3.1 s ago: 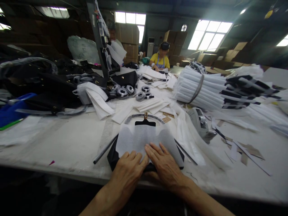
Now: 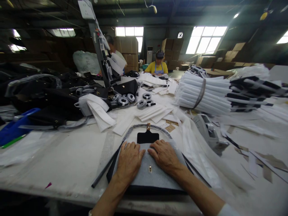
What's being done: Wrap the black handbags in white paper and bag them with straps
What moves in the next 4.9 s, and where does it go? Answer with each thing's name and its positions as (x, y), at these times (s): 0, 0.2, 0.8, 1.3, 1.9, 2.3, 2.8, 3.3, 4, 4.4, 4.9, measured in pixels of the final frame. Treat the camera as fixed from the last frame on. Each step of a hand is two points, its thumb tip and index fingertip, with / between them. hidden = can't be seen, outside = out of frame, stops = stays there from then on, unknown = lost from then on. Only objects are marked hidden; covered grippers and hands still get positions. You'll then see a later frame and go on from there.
thin white wrapping sheet: (148, 165) (148, 166) (148, 168) (149, 168) (149, 166) (147, 170) (145, 169) (143, 170) (143, 171) (139, 167) (139, 165)
left hand: (146, 156)/(143, 155) (146, 155)/(143, 156) (146, 153)/(142, 156) (146, 152)/(143, 156) (145, 153)/(143, 151) (138, 153)/(140, 150) (134, 152)/(139, 145) (135, 152)/(140, 146) (135, 152)/(140, 146) (152, 190)/(157, 185) (154, 199)/(158, 186)
right hand: (152, 155)/(154, 155) (151, 154)/(156, 156) (151, 152)/(157, 159) (152, 151)/(157, 155) (156, 147)/(159, 134) (154, 159)/(147, 157) (156, 178)/(148, 170) (154, 182)/(152, 181) (153, 184)/(150, 177) (154, 183)/(151, 179) (152, 179)/(154, 181)

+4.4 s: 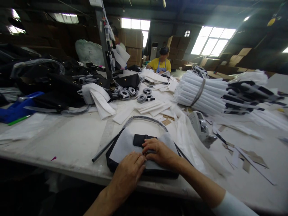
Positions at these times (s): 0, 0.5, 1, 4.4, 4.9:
folded white foam strip: hidden hidden hidden (156, 109) (158, 96)
left hand: (145, 169)/(150, 166) (146, 176)/(151, 166) (148, 176)/(150, 166) unknown
right hand: (147, 164)/(145, 161) (146, 161)/(148, 163) (147, 160)/(147, 161) (163, 116)/(159, 112) (165, 100)/(164, 102)

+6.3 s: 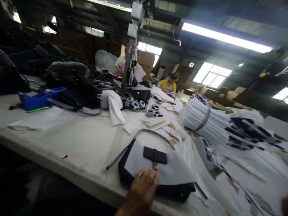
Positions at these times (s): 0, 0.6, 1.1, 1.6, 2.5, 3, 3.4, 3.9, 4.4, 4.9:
black handbag: (154, 169) (144, 163) (152, 164) (154, 166) (153, 164) (159, 163) (156, 163) stops
thin white wrapping sheet: (147, 167) (136, 163) (144, 164) (137, 168) (142, 148) (148, 147) (144, 149) stops
folded white foam strip: (133, 125) (129, 126) (138, 120) (149, 158) (149, 166) (151, 165) (152, 169) (153, 171) (153, 170) (153, 165)
left hand: (156, 193)/(163, 182) (157, 182)/(159, 182) (156, 184)/(160, 180) (155, 191)/(163, 182) (153, 195)/(160, 190) (157, 192)/(166, 186) (156, 180)/(159, 168) (157, 196)/(162, 177) (153, 189)/(161, 179) (147, 184)/(161, 177)

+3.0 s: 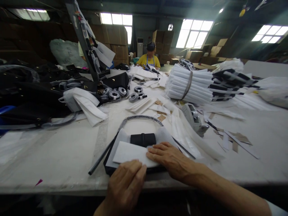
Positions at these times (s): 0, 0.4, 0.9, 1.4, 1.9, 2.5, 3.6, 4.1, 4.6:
black handbag: (142, 150) (142, 149) (142, 150) (142, 151) (141, 150) (140, 148) hidden hidden (124, 131)
thin white wrapping sheet: (126, 139) (127, 140) (126, 141) (126, 141) (125, 141) (123, 139) hidden hidden (113, 118)
long translucent paper band: hidden hidden hidden hidden hidden hidden (183, 122) (165, 110) (155, 110)
left hand: (144, 179)/(151, 171) (145, 165)/(146, 153) (149, 178)/(150, 160) (145, 173)/(151, 161) (138, 171)/(151, 159) (140, 160)/(148, 151) unknown
right hand: (163, 167)/(149, 163) (158, 166)/(155, 164) (159, 164)/(155, 162) (161, 173)/(154, 159) (156, 166)/(151, 155) (157, 166)/(153, 156) (185, 117)/(183, 118) (170, 115)/(172, 116) (158, 122)/(158, 123)

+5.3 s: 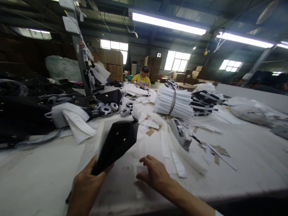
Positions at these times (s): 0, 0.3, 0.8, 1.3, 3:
black handbag: (114, 146) (117, 146) (131, 165) (136, 164) hidden
thin white wrapping sheet: (104, 132) (109, 131) (113, 156) (119, 153) hidden
folded white foam strip: hidden hidden (130, 169) (136, 171) hidden
long translucent paper band: (139, 162) (140, 158) (152, 201) (159, 194) (148, 141)
left hand: (112, 168)/(106, 163) (114, 168)/(108, 162) (131, 187)/(145, 173) (137, 188)/(149, 176) unknown
right hand: (143, 185)/(143, 170) (144, 185)/(143, 187) outside outside (148, 140)/(149, 141)

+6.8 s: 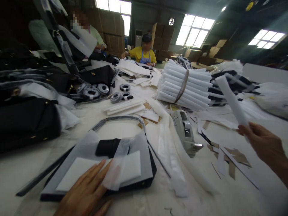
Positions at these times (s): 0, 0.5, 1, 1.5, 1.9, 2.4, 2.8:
thin white wrapping sheet: (86, 150) (74, 153) (77, 149) (78, 150) (80, 148) (78, 148) (75, 148)
folded white foam strip: (100, 172) (107, 164) (106, 163) (104, 165) (105, 164) (101, 167) (99, 168)
long translucent paper band: (117, 163) (116, 154) (117, 154) (115, 155) (116, 154) (116, 155) (115, 156)
strap in white sleeve: (233, 104) outside (100, 190) (106, 186) (102, 186) (73, 195) (73, 195)
left hand: (106, 199)/(117, 178) (106, 193)/(124, 175) (117, 197)/(124, 175) (113, 190)/(126, 175) (120, 193)/(125, 173) (119, 189)/(127, 177) (118, 190)/(129, 175)
right hand: (246, 130)/(246, 129) outside (144, 197)/(141, 196) (160, 193)/(163, 171) (153, 186)/(155, 169) (137, 191)/(125, 183) (132, 166)/(120, 158)

